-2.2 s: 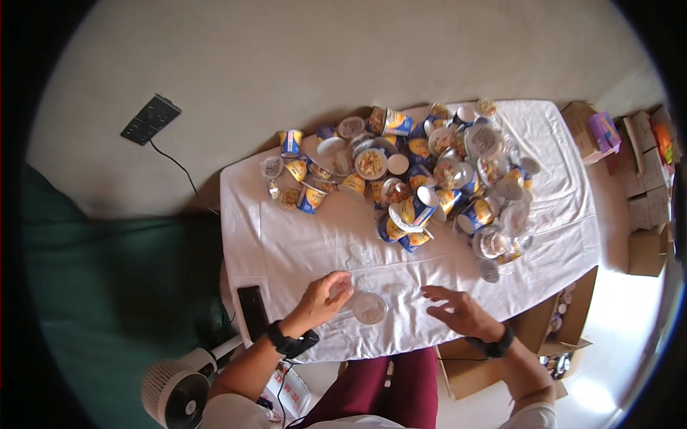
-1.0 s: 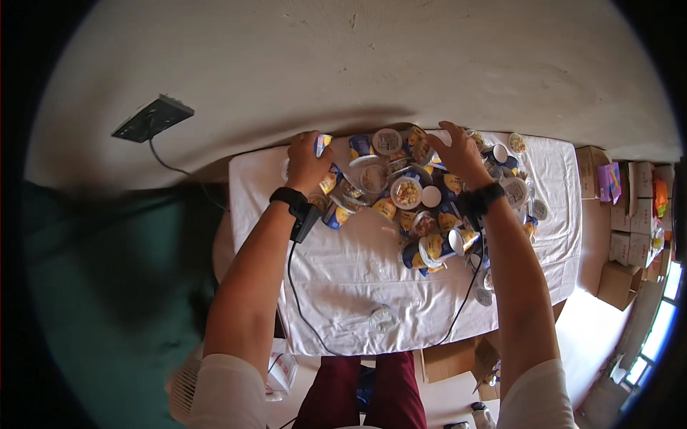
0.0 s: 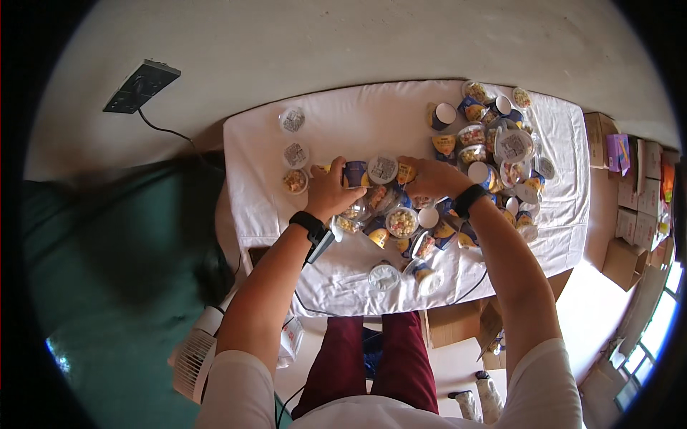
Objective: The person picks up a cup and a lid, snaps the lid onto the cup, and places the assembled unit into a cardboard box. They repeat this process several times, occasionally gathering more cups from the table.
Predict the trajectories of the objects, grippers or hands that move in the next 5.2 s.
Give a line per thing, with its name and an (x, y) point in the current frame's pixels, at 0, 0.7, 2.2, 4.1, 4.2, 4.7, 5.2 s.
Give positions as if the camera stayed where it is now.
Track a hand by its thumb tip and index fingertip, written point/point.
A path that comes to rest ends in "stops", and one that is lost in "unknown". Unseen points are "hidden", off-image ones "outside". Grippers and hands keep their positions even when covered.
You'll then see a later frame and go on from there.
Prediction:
pile of cups and lids: (419, 204) (436, 200) (436, 200) (454, 224) (456, 223) (472, 217) (453, 218)
left hand: (360, 189)/(342, 156) (318, 185)/(302, 163) (380, 165)/(363, 145) (501, 192)/(494, 157) (501, 189)/(493, 157) (499, 110)/(487, 85) (476, 146)/(469, 130)
right hand: (413, 191)/(405, 161) (425, 294)/(449, 275) (498, 256)/(508, 245) (512, 197)/(515, 171) (512, 198)/(515, 173) (541, 155)/(552, 154) (507, 151)/(506, 138)

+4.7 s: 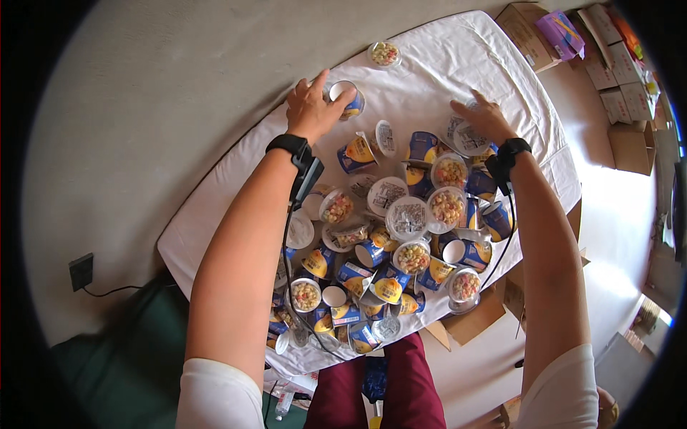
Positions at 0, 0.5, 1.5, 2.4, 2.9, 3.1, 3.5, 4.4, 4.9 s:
clear dome lid with cereal: (384, 54) (384, 54) (361, 97) hidden hidden hidden hidden hidden hidden
pile of cups and lids: (386, 236) (369, 244) (371, 247) (346, 233) stops
left hand: (348, 93)/(323, 74) (347, 154)/(333, 139) (349, 179)/(328, 159) (289, 300)/(270, 277) (271, 322)/(260, 306) (286, 327)/(273, 311) (308, 340)/(297, 328) (318, 346)/(311, 340) (324, 335)/(318, 329)
right hand: (448, 104)/(470, 90) (381, 138)/(384, 117) (361, 105)/(361, 87) (368, 298)/(370, 270) (441, 343)/(443, 335) (454, 331)/(455, 323) (437, 312)/(438, 303) (398, 350)/(397, 344) (378, 333)/(375, 328)

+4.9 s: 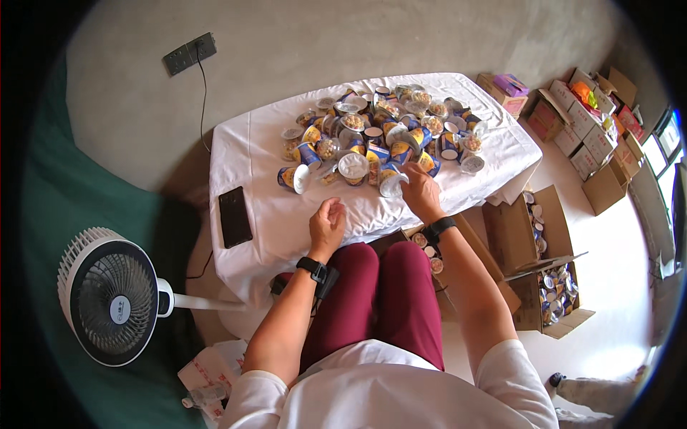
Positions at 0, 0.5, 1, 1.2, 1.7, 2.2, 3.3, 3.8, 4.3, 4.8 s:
blue and yellow sealed cup: (392, 181) (396, 183) (357, 199) (357, 199) (358, 199) (360, 198) (362, 199) (360, 201) stops
clear dome lid with cereal: (373, 171) (373, 171) (373, 171) (413, 177) (414, 179) (421, 183) (399, 180) (372, 188) (362, 194) (361, 196)
left hand: (342, 209)/(339, 198) (346, 195)/(345, 192) (355, 192)/(351, 193) (356, 192)/(351, 193) (356, 193)/(352, 197) (353, 189)/(353, 193) (348, 185)/(353, 194) (337, 179)/(356, 185) (342, 182)/(357, 186) (341, 185)/(352, 184)
right hand: (405, 179)/(403, 169) (403, 175)/(403, 172) (400, 187)/(398, 184) (422, 182)/(420, 177) (392, 189)/(389, 181) (390, 191)/(395, 184) (417, 179)/(408, 179) (386, 176)/(377, 181) (377, 181)/(370, 188) (378, 185)/(369, 191)

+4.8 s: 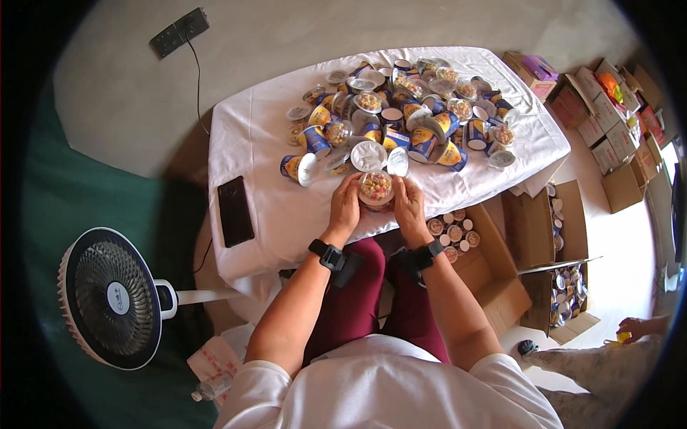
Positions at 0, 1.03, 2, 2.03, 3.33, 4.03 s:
blue and yellow sealed cup: (376, 199) (390, 221) (398, 230) (398, 230) (412, 227) (423, 222)
clear dome lid with cereal: (376, 188) (391, 215) (399, 223) (399, 223) (413, 221) (427, 217)
left hand: (353, 176)/(366, 174) (369, 195)/(376, 194) (379, 197)/(387, 195) (379, 199)/(386, 195) (391, 199)/(399, 198) (406, 196)/(430, 203)
right hand: (396, 177)/(385, 182) (421, 203)/(408, 195) (422, 209)/(406, 220) (420, 209)/(405, 220) (435, 204)/(415, 220) (455, 217)/(456, 196)

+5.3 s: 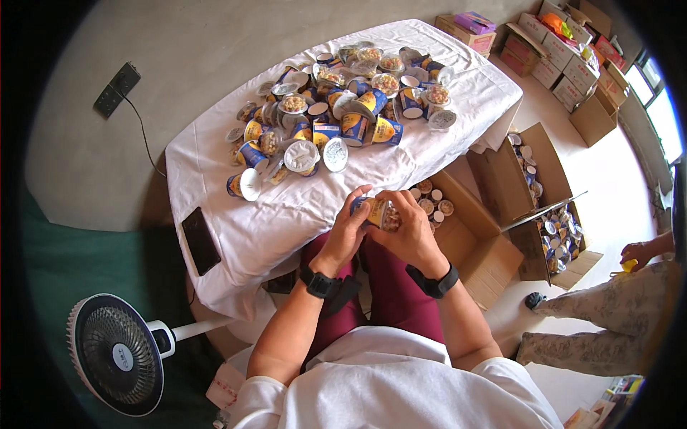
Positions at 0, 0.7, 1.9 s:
blue and yellow sealed cup: (367, 210) (420, 210) (487, 251)
clear dome lid with cereal: (391, 217) (421, 227) (492, 250)
left hand: (365, 200)/(371, 189) (414, 201)/(414, 192) (500, 220)/(492, 235)
right hand: (371, 230)/(379, 191) (435, 221)/(433, 195) (517, 248)/(495, 238)

